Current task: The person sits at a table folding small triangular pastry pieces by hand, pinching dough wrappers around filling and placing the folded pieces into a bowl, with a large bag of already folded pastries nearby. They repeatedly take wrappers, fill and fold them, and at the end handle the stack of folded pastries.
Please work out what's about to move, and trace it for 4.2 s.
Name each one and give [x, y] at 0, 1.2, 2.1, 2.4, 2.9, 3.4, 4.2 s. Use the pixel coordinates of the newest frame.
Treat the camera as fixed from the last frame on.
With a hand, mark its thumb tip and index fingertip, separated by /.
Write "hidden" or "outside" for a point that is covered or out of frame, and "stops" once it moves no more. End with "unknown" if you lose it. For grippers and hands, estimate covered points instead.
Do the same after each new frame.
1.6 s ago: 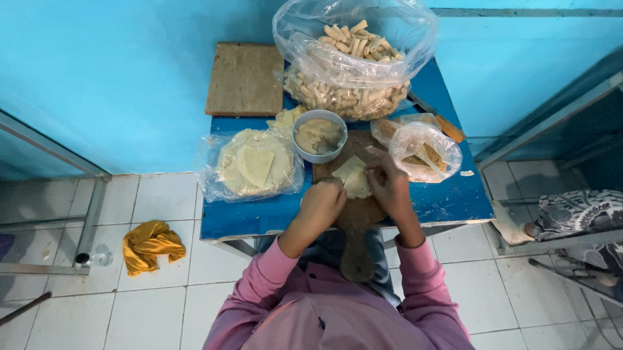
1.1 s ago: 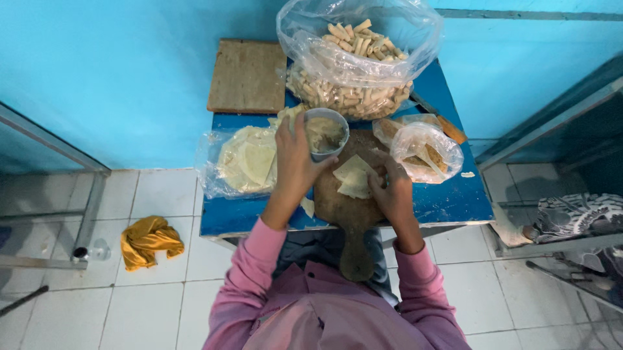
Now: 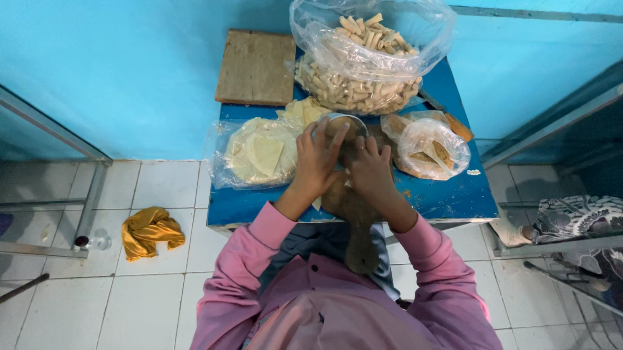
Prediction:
light blue bowl of paste: [343, 134] [316, 131] stops
white plastic spoon: [436, 158] [436, 158] [436, 158] [432, 156] [438, 161] [453, 168] [363, 191]
triangular pastry wrapper: hidden [362, 172] [362, 173] [363, 173] [360, 177] [349, 188] [350, 193]
left hand: [344, 168]/[346, 124] [358, 197]/[358, 182] [348, 190]/[351, 181] [346, 188]/[349, 177] [344, 180]/[339, 175] [338, 192]/[334, 180] [338, 192]/[334, 177]
right hand: [349, 171]/[345, 158] [373, 186]/[361, 168] [383, 172]/[367, 152] [440, 167]/[448, 157] [447, 161]/[455, 151] [472, 173]/[490, 166] [389, 204]/[396, 200]

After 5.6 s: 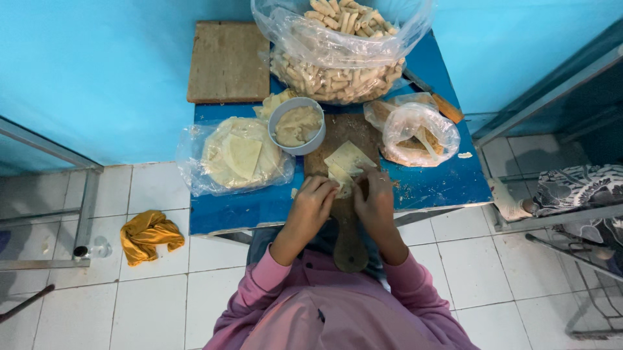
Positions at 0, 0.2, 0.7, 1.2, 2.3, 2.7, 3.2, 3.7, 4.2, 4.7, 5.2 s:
triangular pastry wrapper: [342, 181] [341, 180] [340, 178] [338, 176] [337, 174] [336, 171] [333, 165] [333, 164] [334, 164] [344, 176] outside
left hand: [335, 192]/[337, 186] [336, 192]/[338, 186] [335, 193]/[337, 180] [337, 202]/[336, 189] [334, 192]/[337, 186] [335, 186]/[336, 181] [329, 181]/[333, 177] [329, 176]/[331, 172] [325, 174]/[325, 158] [344, 181]/[330, 153] [339, 167]/[330, 154]
right hand: [355, 185]/[359, 167] [354, 185]/[361, 164] [344, 193]/[352, 172] [347, 191]/[348, 173] [347, 193]/[345, 178] [345, 184]/[341, 158] [345, 181]/[337, 160] [346, 177]/[337, 157] [341, 167]/[334, 144] [349, 183]/[351, 151] [409, 107]/[438, 62]

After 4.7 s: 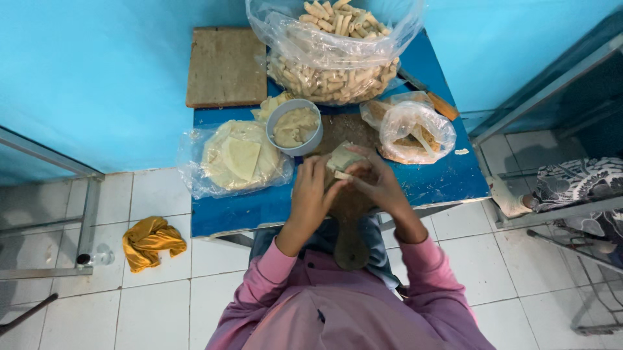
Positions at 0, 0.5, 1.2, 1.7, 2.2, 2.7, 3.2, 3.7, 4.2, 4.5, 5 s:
white plastic spoon: [423, 140] [423, 140] [419, 139] [424, 140] [419, 143] [387, 163] [345, 180] [437, 144] [424, 140] stops
triangular pastry wrapper: [343, 176] outside hidden hidden hidden hidden hidden hidden hidden hidden hidden
triangular pastry wrapper: [346, 156] [346, 156] [358, 161] [343, 177] [334, 181] [335, 181] [335, 182] [337, 182] [336, 180] [336, 180] [330, 173]
left hand: [343, 181]/[329, 154] [338, 167]/[329, 155] [348, 148]/[346, 145] [325, 170]/[322, 165] [319, 187]/[316, 169] [318, 187]/[314, 167] [321, 183]/[318, 172] [322, 181]/[322, 178] [329, 187]/[330, 181] stops
right hand: [348, 183]/[349, 151] [405, 105]/[432, 61] [420, 148]/[430, 138] [428, 140]/[434, 126] [438, 141]/[447, 127] [408, 161]/[414, 149] [374, 187]/[375, 184] [447, 155]/[461, 143] [352, 186]/[364, 159] [353, 179]/[366, 152] [338, 189]/[346, 161]

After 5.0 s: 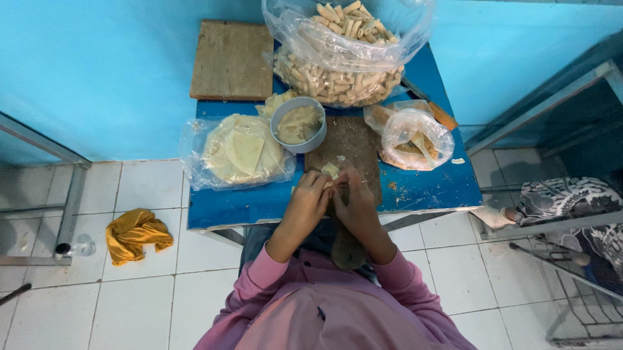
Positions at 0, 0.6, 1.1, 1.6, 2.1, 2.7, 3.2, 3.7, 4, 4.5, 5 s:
triangular pastry wrapper: [332, 173] [331, 173] [330, 172] [329, 173] [329, 168] [328, 169] [337, 155] hidden hidden hidden hidden
triangular pastry wrapper: [247, 151] [247, 151] [247, 151] [247, 151] [247, 151] [247, 151] [247, 151] [247, 151] [247, 151] [246, 141] [329, 151]
left hand: [329, 189]/[331, 180] [326, 193]/[329, 185] [325, 184]/[328, 180] [323, 188]/[327, 183] [322, 179]/[327, 175] [320, 175]/[324, 162] [412, 321]/[447, 300] outside outside [404, 321]/[413, 300] [324, 178]/[321, 173]
right hand: [335, 190]/[346, 163] [339, 188]/[337, 169] [338, 185]/[338, 168] [338, 185]/[334, 160] [336, 184]/[332, 161] [337, 178]/[332, 157] [341, 161]/[341, 128] [376, 55]/[385, 29] [246, 154]/[236, 121] [256, 145]/[239, 114] [337, 161]/[351, 132]

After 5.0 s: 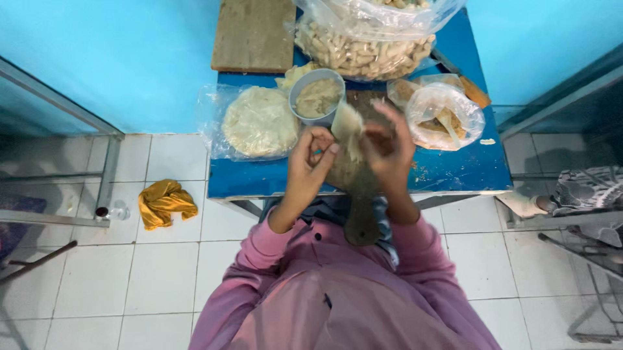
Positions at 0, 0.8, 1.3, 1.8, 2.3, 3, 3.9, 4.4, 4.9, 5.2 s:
light blue bowl of paste: [317, 97] [317, 97] [317, 97] [317, 97] [317, 97] [318, 98] [332, 125] [320, 120] [318, 119] [313, 110]
triangular pastry wrapper: [348, 126] [348, 153] [345, 158] [345, 157] [368, 152] hidden [367, 127] stops
yellowish triangular pastry wrapper: [348, 126] [348, 154] [344, 161] [343, 160] [328, 161] [300, 166] [294, 174] stops
left hand: [342, 154]/[339, 149] [345, 164]/[343, 156] [339, 161]/[341, 154] [341, 162]/[341, 153] [318, 159]/[323, 147] [301, 167]/[298, 160] [341, 152]/[332, 99] [320, 151]/[328, 98] [320, 150]/[318, 96] [321, 140]/[310, 90]
right hand: [357, 138]/[373, 107] [346, 175]/[366, 142] [354, 169]/[367, 141] [349, 172]/[364, 139] [387, 142]/[397, 120] [337, 121]/[335, 112] [356, 155]/[354, 138] [353, 149]/[342, 130] [344, 149]/[331, 134] [382, 139]/[369, 121]

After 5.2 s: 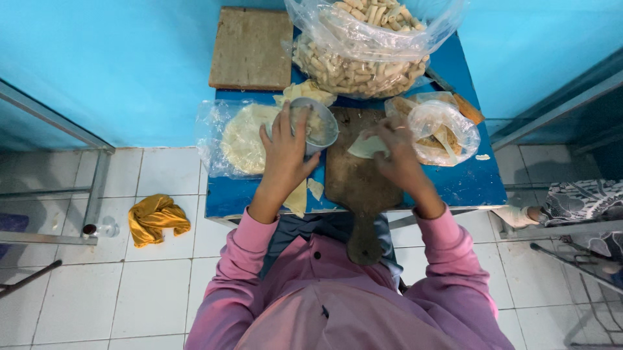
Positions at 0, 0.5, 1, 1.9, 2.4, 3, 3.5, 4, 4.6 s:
white plastic spoon: [445, 143] [445, 143] [445, 143] [442, 138] [442, 135] [453, 147] [448, 146] [442, 161] [367, 175]
triangular pastry wrapper: [368, 146] [367, 143] [370, 143] [372, 173] [370, 176] stops
left hand: [318, 156]/[308, 107] [361, 175]/[357, 149] [366, 160]/[357, 149] [340, 175]/[350, 158] [344, 181]/[348, 162] [343, 183]/[347, 166] [340, 185]/[343, 164] [340, 183]/[338, 158] [341, 178]/[330, 148]
right hand: [379, 154]/[366, 136] [379, 154]/[369, 132] [375, 151]/[370, 126] [427, 155]/[439, 141] [448, 136]/[456, 132] [463, 149]/[475, 132] [475, 149]/[488, 138] [466, 163]/[477, 153] [398, 186]/[403, 180]

